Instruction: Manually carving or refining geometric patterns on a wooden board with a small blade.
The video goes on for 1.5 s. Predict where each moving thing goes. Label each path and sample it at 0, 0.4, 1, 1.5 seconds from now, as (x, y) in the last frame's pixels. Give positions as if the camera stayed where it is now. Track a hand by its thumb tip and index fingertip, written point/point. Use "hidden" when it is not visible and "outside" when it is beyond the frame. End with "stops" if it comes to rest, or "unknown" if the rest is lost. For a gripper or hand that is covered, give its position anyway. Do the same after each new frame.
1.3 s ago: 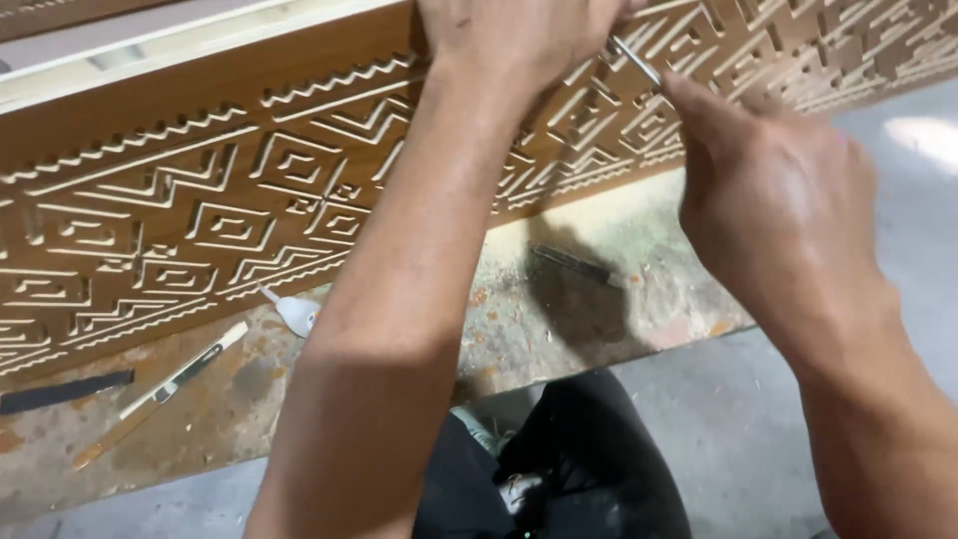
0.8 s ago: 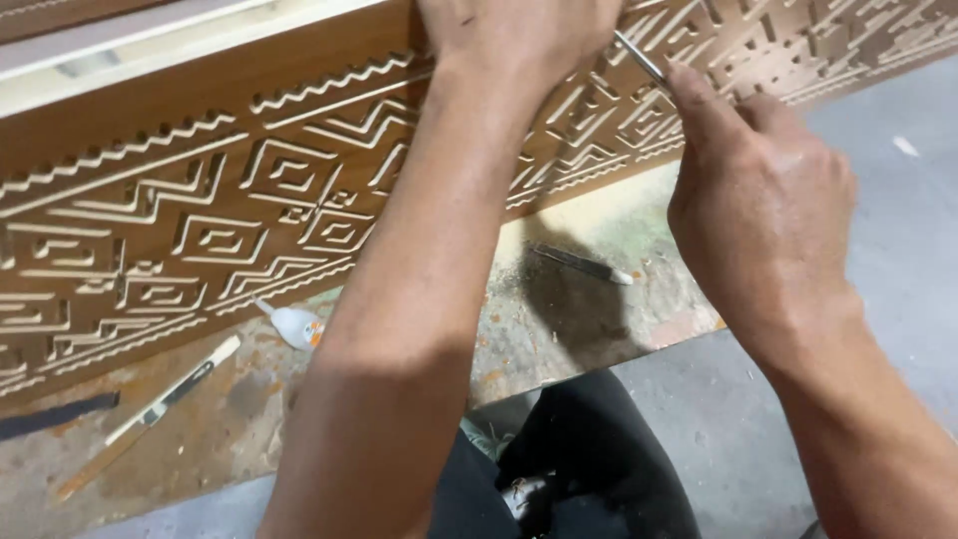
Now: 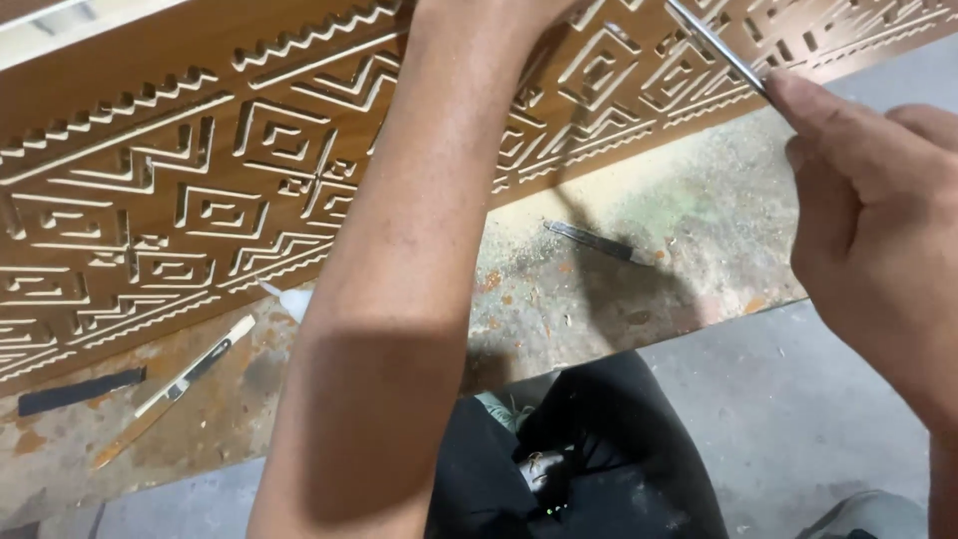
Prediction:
flat metal carving blade: (724, 51) (729, 38) (736, 20) (777, 44)
left hand: (512, 69)/(482, 76) (504, 103)/(476, 107) (505, 119)/(477, 120) (496, 130)/(468, 130)
right hand: (801, 138)/(788, 80) (744, 46)/(712, 33) (785, 67)/(742, 26) (837, 112)/(808, 78)

